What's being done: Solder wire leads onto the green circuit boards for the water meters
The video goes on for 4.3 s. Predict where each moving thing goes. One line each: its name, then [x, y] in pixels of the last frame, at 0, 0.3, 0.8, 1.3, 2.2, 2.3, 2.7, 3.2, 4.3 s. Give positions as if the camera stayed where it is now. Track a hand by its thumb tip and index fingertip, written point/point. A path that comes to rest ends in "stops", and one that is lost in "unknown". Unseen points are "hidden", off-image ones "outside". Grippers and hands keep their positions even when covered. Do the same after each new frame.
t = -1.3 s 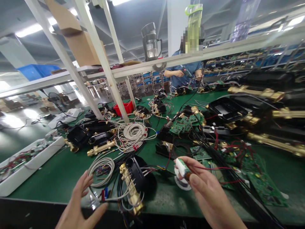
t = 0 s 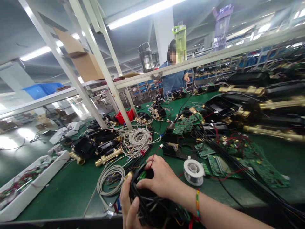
green battery with white pad and wire leads: [142, 176] [142, 177] [137, 174] [133, 170] hidden hidden hidden hidden hidden
black and brass water meter with coiled grey cable: [145, 202] [145, 204] [140, 197] [136, 181] [149, 179] stops
left hand: [165, 205]/[134, 198] [163, 205]/[138, 201] [156, 200]/[134, 195] [145, 186]/[122, 169] [158, 145]/[156, 145] [163, 145]/[160, 146] [155, 143]/[154, 147] [151, 148]/[154, 149] [150, 149]/[152, 154]
right hand: [138, 186]/[145, 174] [138, 185]/[143, 175] [132, 175]/[138, 171] [181, 174]/[170, 179] [173, 139]/[164, 138] [173, 143]/[164, 139] [160, 147]/[156, 144] [153, 148]/[150, 144] [155, 149]/[155, 152]

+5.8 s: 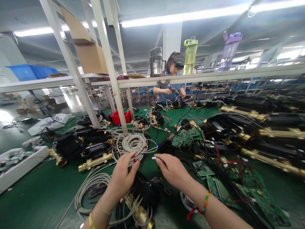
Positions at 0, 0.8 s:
left hand: [136, 162]/[136, 155] [70, 222]/[92, 203]
right hand: [157, 159]/[153, 160] [143, 195]/[146, 190]

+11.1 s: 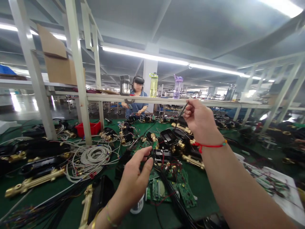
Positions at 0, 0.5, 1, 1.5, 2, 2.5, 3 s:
black cable: [181, 114] [159, 185] [135, 189] [107, 191] [91, 192] [94, 195] [93, 194]
black and brass water meter: [98, 198] [98, 198] [98, 198] [98, 198] [98, 198] [120, 196] [117, 197]
right hand: [186, 100]/[187, 103] [205, 146]/[206, 154] [153, 174]/[149, 177] [114, 191]/[111, 191] [114, 187]/[112, 189] [109, 190]/[107, 189] [106, 190]/[104, 188]

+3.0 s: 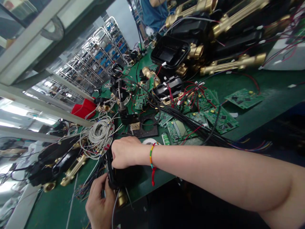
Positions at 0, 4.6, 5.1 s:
black cable: [106, 172] [110, 200] [110, 200]
black and brass water meter: [119, 178] [119, 172] [119, 172]
thin grey cable: [115, 207] hidden outside
right hand: [115, 164]/[115, 160] [154, 148]/[158, 135] [131, 195]/[125, 193]

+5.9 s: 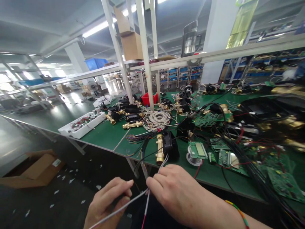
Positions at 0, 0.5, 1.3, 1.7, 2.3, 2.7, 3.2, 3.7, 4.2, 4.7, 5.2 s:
thin grey cable: [129, 204] [143, 185] [157, 167] [160, 163] [150, 156] [178, 141] [190, 140] [193, 141] [192, 140] [192, 145] [189, 145]
right hand: [158, 187]/[155, 196] [153, 182]/[152, 182] [176, 136]/[173, 139] [174, 139]/[174, 144] [176, 139]/[176, 143] [189, 138]/[189, 141] [195, 140]/[194, 144] [197, 140]/[195, 143] [195, 141]/[195, 146] [194, 145]/[196, 149] [204, 137]/[203, 142]

